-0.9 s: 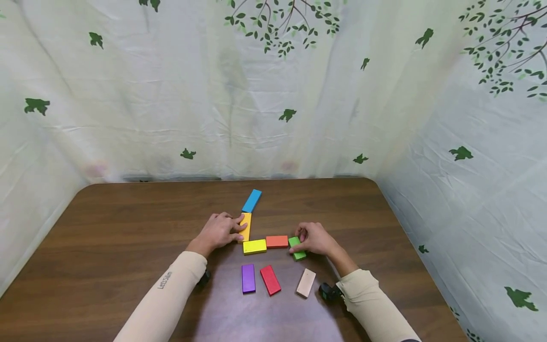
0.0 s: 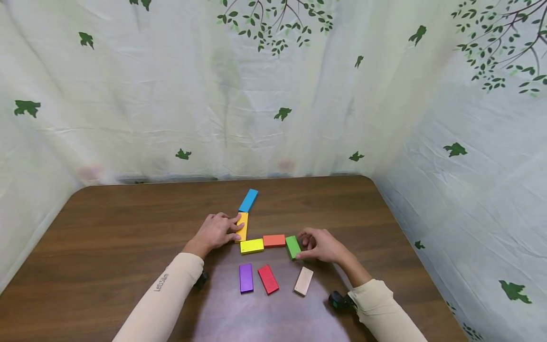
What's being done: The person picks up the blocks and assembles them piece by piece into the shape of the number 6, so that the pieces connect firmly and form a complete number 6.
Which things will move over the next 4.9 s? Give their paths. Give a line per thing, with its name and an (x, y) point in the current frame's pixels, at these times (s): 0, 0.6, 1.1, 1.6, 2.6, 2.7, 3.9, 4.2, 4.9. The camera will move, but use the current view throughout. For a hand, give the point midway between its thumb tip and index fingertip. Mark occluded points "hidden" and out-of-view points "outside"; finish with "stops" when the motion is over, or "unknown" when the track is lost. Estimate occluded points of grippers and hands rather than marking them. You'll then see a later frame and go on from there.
plain beige wooden block: (303, 281) (303, 280) (303, 280) (304, 280) (283, 261) (281, 262) (278, 264) (279, 264) (283, 266)
right hand: (289, 248) (294, 275) (292, 281) (293, 280) (272, 263) (271, 264) (266, 266) (267, 265) (270, 268)

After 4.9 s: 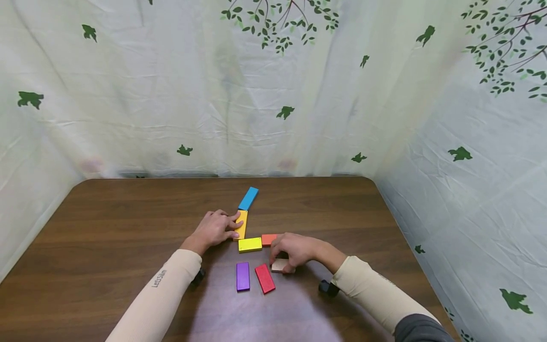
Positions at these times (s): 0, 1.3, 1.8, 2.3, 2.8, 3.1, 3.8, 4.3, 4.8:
red block: (265, 278) (265, 278) (264, 278) (261, 275) (258, 273) stops
right hand: (268, 267) (253, 278) (253, 281) (250, 277) (247, 275) (247, 274) (248, 272) stops

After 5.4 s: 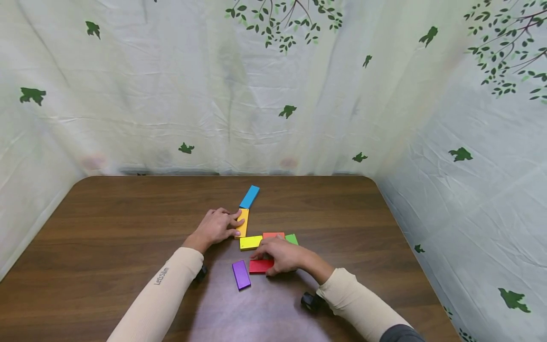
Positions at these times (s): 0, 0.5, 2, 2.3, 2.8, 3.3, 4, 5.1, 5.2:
purple block: (241, 276) (241, 276) (241, 276) (241, 276) (241, 276) (242, 276) (243, 275) (233, 264) (232, 262)
left hand: (234, 228) (234, 228) (235, 229) (233, 233) (231, 256) (231, 272) (235, 276) (224, 264) (224, 263)

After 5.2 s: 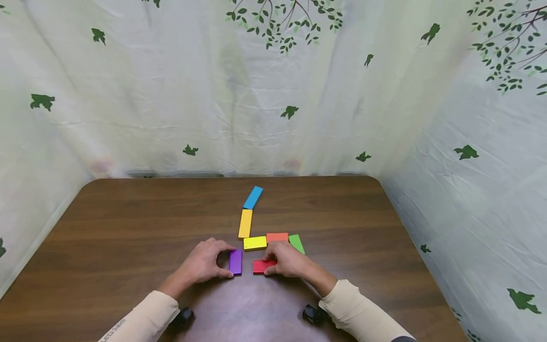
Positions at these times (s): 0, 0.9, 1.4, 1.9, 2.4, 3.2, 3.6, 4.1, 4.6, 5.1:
purple block: (235, 262) (236, 254) (236, 251) stops
left hand: (227, 262) (228, 254) (228, 250) (227, 250) (227, 249) (231, 241) (236, 239) stops

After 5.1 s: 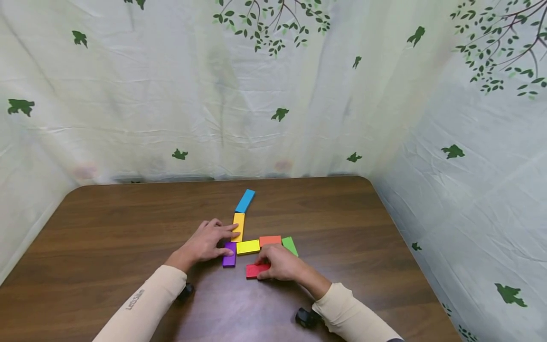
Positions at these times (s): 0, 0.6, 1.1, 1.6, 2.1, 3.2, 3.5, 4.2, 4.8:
red block: (257, 272) (251, 272) (245, 275) (238, 277) (235, 279) stops
right hand: (248, 272) (242, 274) (236, 276) (230, 279) (227, 280) (217, 279) (217, 278) (217, 278) (245, 267)

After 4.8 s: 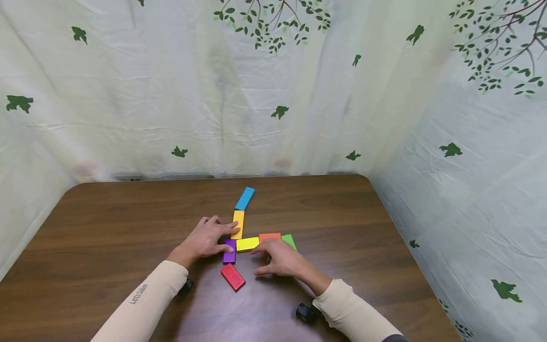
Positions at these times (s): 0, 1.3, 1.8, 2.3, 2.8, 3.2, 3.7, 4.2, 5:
plain beige wooden block: hidden (280, 265) (279, 266) (276, 269) (274, 272) (268, 275) (262, 280) (259, 284) (258, 287)
right hand: (245, 264) (268, 265) (267, 266) (263, 270) (261, 271) (255, 275) (250, 280) (247, 285) (245, 288)

